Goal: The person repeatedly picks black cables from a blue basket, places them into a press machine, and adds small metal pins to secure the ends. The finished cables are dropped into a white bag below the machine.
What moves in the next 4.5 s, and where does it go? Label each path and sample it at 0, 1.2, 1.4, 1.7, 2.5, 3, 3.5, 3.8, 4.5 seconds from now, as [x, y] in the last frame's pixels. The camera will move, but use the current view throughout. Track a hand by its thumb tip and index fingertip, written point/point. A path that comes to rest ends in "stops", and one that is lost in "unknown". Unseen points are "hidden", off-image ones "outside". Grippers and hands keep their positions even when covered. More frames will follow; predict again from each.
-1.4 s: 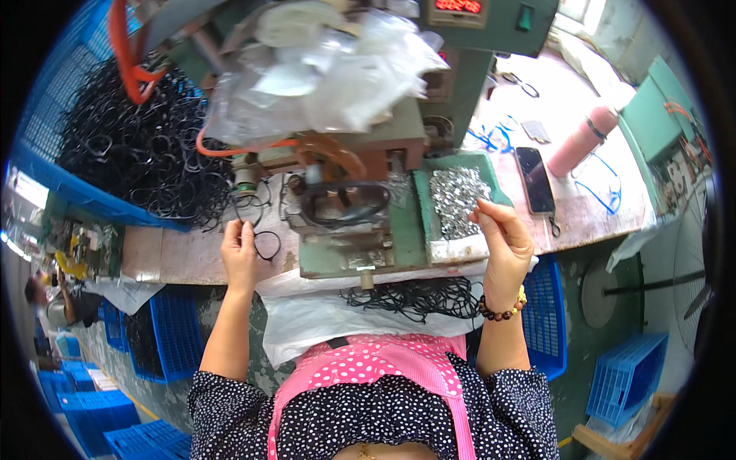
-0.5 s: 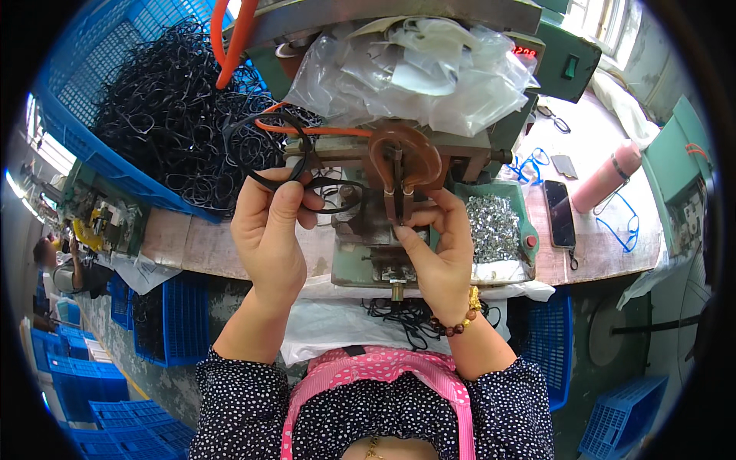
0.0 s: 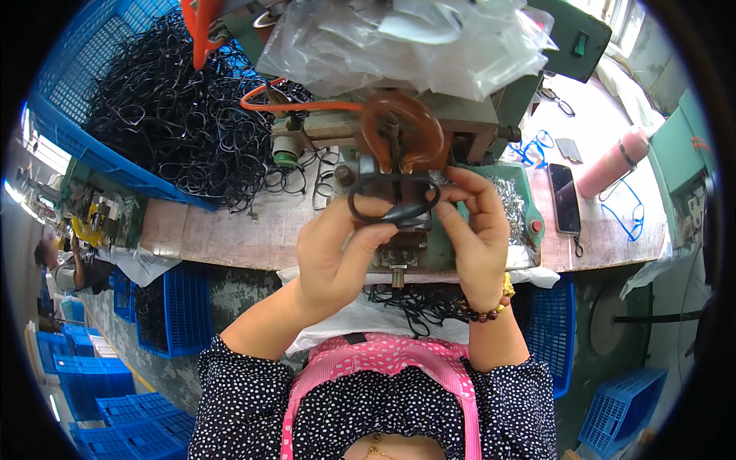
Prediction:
black eyeglass frame: [393, 199] [442, 200] [442, 200] [442, 200] hidden hidden hidden hidden hidden
black eyeglass frame: hidden hidden [233, 148] [261, 172] [289, 188] [384, 221] [391, 222] [407, 224] [463, 200]
small metal pin: hidden hidden hidden [487, 214] [421, 200] hidden hidden hidden hidden
left hand: [382, 229]/[383, 213] [245, 164]/[235, 163] [245, 161]/[241, 162] [253, 180]/[256, 178] [281, 207]/[295, 192] [373, 237]/[374, 220] [390, 237]/[385, 217] [401, 240]/[391, 218] [264, 169]/[261, 161]
right hand: [440, 206]/[449, 172] [499, 215]/[502, 212] [498, 217]/[498, 212] [494, 219]/[492, 206] [425, 214]/[435, 181] [419, 213]/[433, 172] [546, 219]/[556, 202] [506, 221]/[510, 205] [496, 215]/[497, 209]

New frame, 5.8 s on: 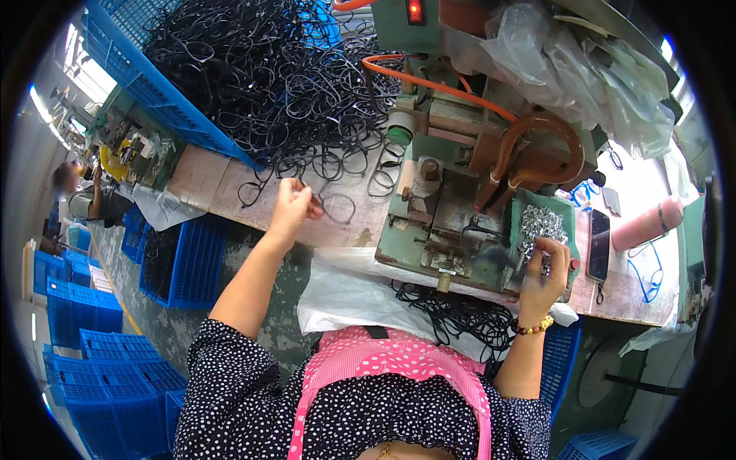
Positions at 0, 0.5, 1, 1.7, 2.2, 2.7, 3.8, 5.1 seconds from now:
black eyeglass frame: [322, 205] [342, 216] [315, 149] [359, 127] [470, 210] [472, 221] [497, 215] hidden
black eyeglass frame: hidden hidden hidden [384, 199] [384, 199] [384, 199] [360, 208] [387, 135]
small metal pin: hidden [531, 229] [482, 218] [470, 214] hidden hidden hidden hidden
small metal pin: hidden hidden hidden hidden hidden hidden [532, 240] [470, 212]
left hand: [308, 188]/[303, 184] [325, 220]/[340, 208] [323, 163]/[323, 156] [371, 140]/[383, 123] [464, 231]/[467, 212] [471, 240]/[471, 220] [344, 213]/[355, 201] [373, 142]/[385, 131]
right hand: [539, 250]/[539, 243] [531, 240]/[535, 230] [483, 226]/[499, 205] [469, 221]/[496, 187] [514, 226]/[532, 199] [542, 257]/[550, 243] [534, 248]/[534, 241] [470, 221]/[498, 185]

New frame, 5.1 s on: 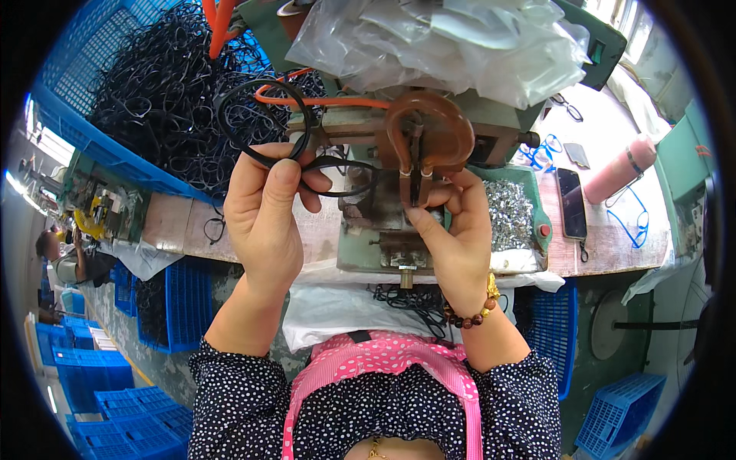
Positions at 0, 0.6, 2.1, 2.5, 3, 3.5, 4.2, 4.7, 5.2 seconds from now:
black eyeglass frame: [299, 155] [430, 191] [467, 200] [467, 200] [467, 200] hidden hidden hidden hidden
black eyeglass frame: hidden hidden hidden [311, 215] [282, 214] [267, 190] [300, 160] [306, 164] [313, 167]
small metal pin: hidden hidden hidden hidden [498, 210] [453, 201] [422, 207] [409, 209] [411, 205]
left hand: [282, 167]/[295, 152] [412, 222]/[407, 206] [320, 172]/[323, 173] [287, 231]/[282, 225] [282, 216]/[284, 217] [263, 203]/[275, 184] [301, 174]/[306, 158] [306, 175]/[308, 161] [304, 178]/[308, 164]
right hand: [413, 215]/[435, 172] [516, 212]/[531, 188] [493, 226]/[495, 223] [498, 223]/[499, 221] [503, 219]/[501, 207] [454, 214]/[458, 207] [428, 216]/[428, 206] [412, 216]/[433, 180] [418, 216]/[435, 179]

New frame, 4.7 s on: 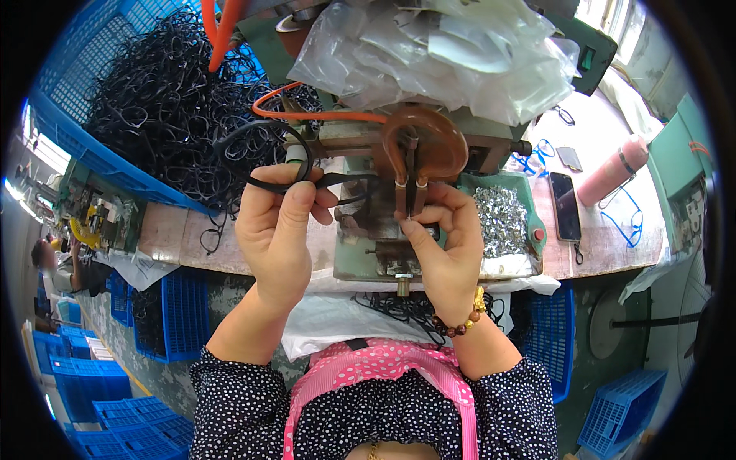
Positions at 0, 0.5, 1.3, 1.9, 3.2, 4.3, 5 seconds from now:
black eyeglass frame: [301, 175] [308, 178] [317, 211] [294, 163] [411, 215] [463, 202] [463, 202]
small metal pin: [405, 219] [407, 214] [430, 218] [405, 216] hidden hidden hidden
left hand: [303, 187]/[305, 173] [301, 190]/[305, 176] [311, 223]/[316, 214] [284, 175]/[298, 163] [398, 238]/[395, 220] [302, 230]/[296, 213] [255, 213]/[253, 209]
right hand: [408, 225]/[428, 189] [413, 225]/[430, 188] [439, 228]/[440, 222] [406, 225]/[430, 183] [546, 239]/[555, 226] [494, 221]/[495, 216] [506, 220]/[506, 219]

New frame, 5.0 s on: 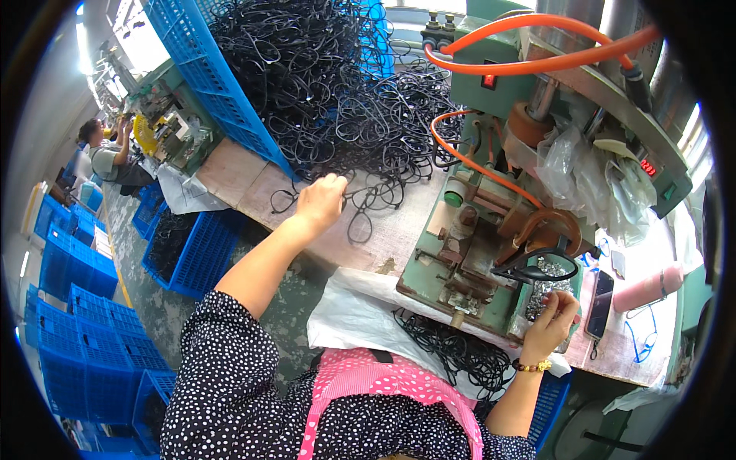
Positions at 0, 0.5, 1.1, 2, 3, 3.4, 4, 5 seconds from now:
black eyeglass frame: [366, 214] [365, 242] [381, 227] [382, 353] [381, 362] [379, 361] [393, 352] [396, 328]
left hand: [337, 196]/[338, 192] [359, 235]/[355, 239] [382, 237]/[389, 231] [368, 361]/[365, 356] [366, 365]/[363, 361] [364, 366]/[361, 360] [378, 359]/[375, 352] [379, 337]/[377, 330]
right hand: [554, 296]/[554, 295] [548, 297]/[549, 291] [547, 295]/[550, 287] [421, 345]/[422, 328] [478, 366]/[482, 361] [459, 329]/[462, 327] [474, 355]/[474, 348] [536, 317]/[538, 311]

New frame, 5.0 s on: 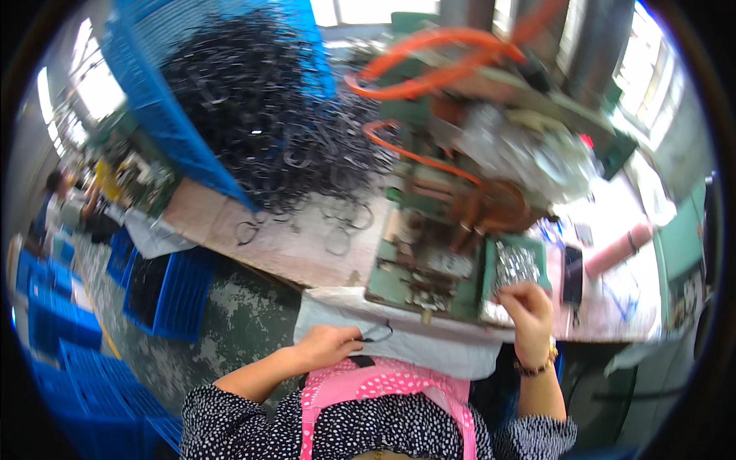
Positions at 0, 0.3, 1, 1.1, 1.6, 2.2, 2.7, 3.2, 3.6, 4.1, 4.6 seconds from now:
black eyeglass frame: [373, 335] [373, 270] [414, 246] [451, 260] [467, 260] [484, 255] stops
black eyeglass frame: [347, 229] [347, 229] [347, 229] [347, 229] [347, 229] [347, 229] [351, 232] [358, 246] [342, 242] [372, 200] [437, 248]
small metal pin: [498, 294] [484, 269] [449, 259] hidden hidden hidden hidden hidden hidden hidden hidden
small metal pin: hidden hidden hidden hidden hidden hidden hidden hidden [514, 275] [455, 256] hidden
left hand: [359, 346]/[356, 340] [362, 290]/[367, 276] [406, 255]/[415, 241] [425, 275]/[437, 261] [441, 276]/[449, 257] [398, 254]/[406, 239] [334, 256]/[342, 249] [343, 264]/[344, 258] [341, 234]/[338, 241] [360, 205]/[368, 197] [431, 260]/[435, 252]
right hand: [503, 300]/[503, 293] [484, 277]/[487, 267] [453, 263]/[476, 228] [466, 269]/[486, 235] [544, 289]/[553, 276] [512, 281]/[515, 279] [517, 281]/[516, 274] [516, 283]/[516, 276] [517, 281]/[516, 275] [457, 262]/[477, 235] [468, 264]/[487, 236]

